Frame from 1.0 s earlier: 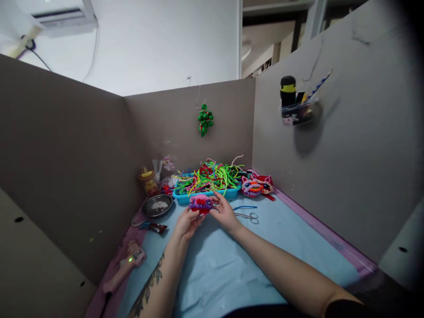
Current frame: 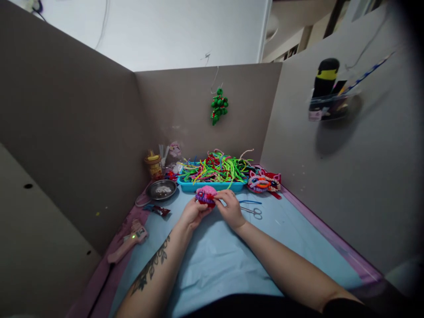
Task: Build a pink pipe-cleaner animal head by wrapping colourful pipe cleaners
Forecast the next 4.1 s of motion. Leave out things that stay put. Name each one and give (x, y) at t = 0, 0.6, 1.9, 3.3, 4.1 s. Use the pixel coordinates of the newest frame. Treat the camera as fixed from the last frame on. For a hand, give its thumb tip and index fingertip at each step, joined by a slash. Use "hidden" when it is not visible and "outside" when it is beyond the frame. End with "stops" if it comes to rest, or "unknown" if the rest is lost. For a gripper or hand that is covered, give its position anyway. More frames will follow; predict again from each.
pink pipe-cleaner animal head: (206, 196) (206, 196) (206, 208) stops
right hand: (216, 199)/(214, 198) (218, 201)/(222, 188) (217, 213)/(212, 201) (225, 197)/(224, 196) (240, 164)/(236, 163)

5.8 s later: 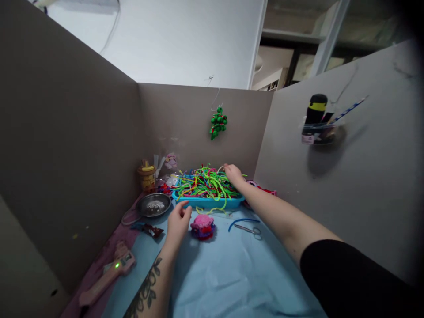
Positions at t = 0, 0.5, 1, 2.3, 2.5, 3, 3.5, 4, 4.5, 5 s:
neon green pipe cleaner: hidden hidden hidden (223, 229) (229, 228) (227, 253) (184, 242) (181, 247) (170, 260) (196, 275)
translucent white stick: hidden hidden hidden hidden hidden hidden hidden hidden (224, 207) (209, 210)
left hand: (191, 207)/(189, 202) (187, 205)/(184, 200) (187, 205)/(184, 200) (190, 207)/(188, 204) (190, 207)/(189, 204) (203, 213)/(203, 212) (175, 198)/(174, 197) (181, 201)/(178, 203) (200, 213)/(200, 214) (219, 231)/(222, 224)
right hand: (224, 166)/(222, 171) (225, 163)/(223, 163) (222, 184)/(222, 182) (222, 222)/(218, 218) (220, 211)/(218, 214) (213, 236)/(206, 235) (240, 215)/(239, 217) (224, 212)/(219, 211) (239, 215)/(234, 216) (222, 225)/(222, 217)

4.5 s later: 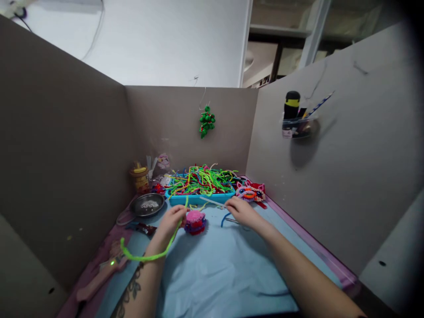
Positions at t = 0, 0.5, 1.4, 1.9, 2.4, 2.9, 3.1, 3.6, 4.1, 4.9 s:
neon green pipe cleaner: (161, 254) (186, 265) (195, 272) (191, 273) (191, 274) (189, 275) (190, 276) (190, 277) (191, 271) (189, 276)
translucent white stick: (213, 202) (198, 206) hidden hidden hidden hidden hidden (206, 221) hidden hidden
left hand: (189, 209)/(190, 210) (207, 224)/(211, 218) (208, 224)/(210, 226) (207, 218)/(207, 226) (207, 220)/(207, 231) (208, 220)/(208, 232) (208, 221)/(207, 232) (206, 219)/(208, 224) (204, 217)/(207, 218) (205, 221)/(209, 223)
right hand: (228, 208)/(224, 210) (210, 218)/(211, 211) (216, 218)/(208, 213) (211, 221)/(207, 220) (212, 221)/(209, 224) (213, 218)/(209, 219) (212, 218)/(209, 220) (212, 225)/(209, 219) (213, 219)/(210, 223) (211, 219)/(209, 219)

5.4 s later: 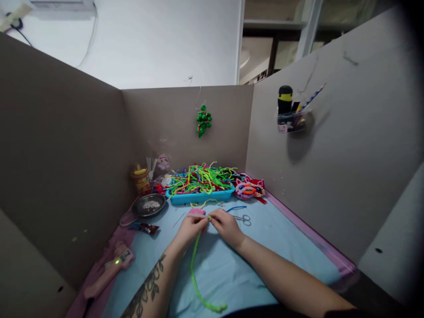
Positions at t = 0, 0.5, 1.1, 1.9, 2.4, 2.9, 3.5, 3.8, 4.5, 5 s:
translucent white stick: hidden (200, 221) (202, 220) (202, 217) (201, 219) (200, 221) (200, 219) (200, 219) (204, 224) (208, 214)
left hand: (209, 220)/(209, 227) (209, 219)/(209, 223) (207, 223)/(210, 223) (207, 221)/(209, 221) (210, 216)/(206, 228) (208, 221)/(208, 224) (207, 218)/(207, 221) (207, 220)/(207, 223) (211, 227)/(211, 229) (207, 218)/(211, 217)
right hand: (211, 219)/(208, 219) (209, 222)/(207, 221) (207, 223)/(206, 226) (209, 221)/(210, 224) (212, 220)/(208, 221) (211, 220)/(209, 220) (213, 221)/(205, 218) (212, 224)/(205, 222) (211, 229)/(211, 231) (213, 214)/(215, 219)

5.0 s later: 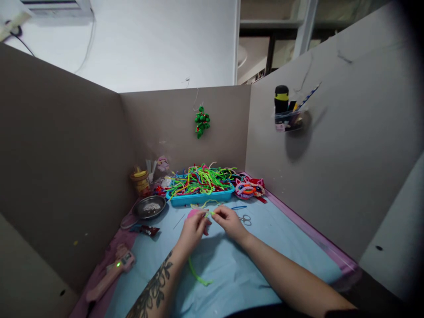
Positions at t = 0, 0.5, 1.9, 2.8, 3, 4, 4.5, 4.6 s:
neon green pipe cleaner: (195, 272) (194, 270) (197, 261) (204, 250) (208, 235) (218, 230) (216, 226) (217, 226)
translucent white stick: (207, 215) (201, 216) (204, 218) (201, 220) (203, 221) (204, 232) stops
left hand: (207, 219)/(211, 218) (211, 218)/(211, 228) (207, 223)/(209, 214) (210, 221)/(211, 219) (209, 220)/(210, 219) (215, 232)/(219, 231) stops
right hand: (212, 215)/(215, 219) (214, 216)/(213, 219) (213, 218)/(214, 225) (214, 217)/(217, 221) (213, 219)/(215, 220) (218, 228)/(217, 235) (218, 222)/(215, 232) (218, 224)/(216, 232)

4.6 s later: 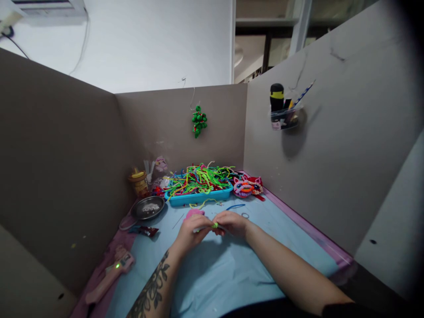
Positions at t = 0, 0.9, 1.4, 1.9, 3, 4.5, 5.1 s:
neon green pipe cleaner: (215, 225) (210, 212) (208, 213) (207, 216) (207, 220) (212, 219) (208, 214)
left hand: (212, 229)/(216, 228) (203, 217)/(205, 213) (204, 217)/(206, 215) (205, 215)/(206, 216) (207, 221)/(208, 220) (209, 219)/(208, 220) (203, 216)/(206, 214)
right hand: (216, 223)/(214, 231) (214, 213)/(216, 219) (214, 212)/(214, 214) (213, 216)/(213, 220) (209, 222)/(209, 229) (213, 218)/(215, 220) (211, 216)/(213, 222)

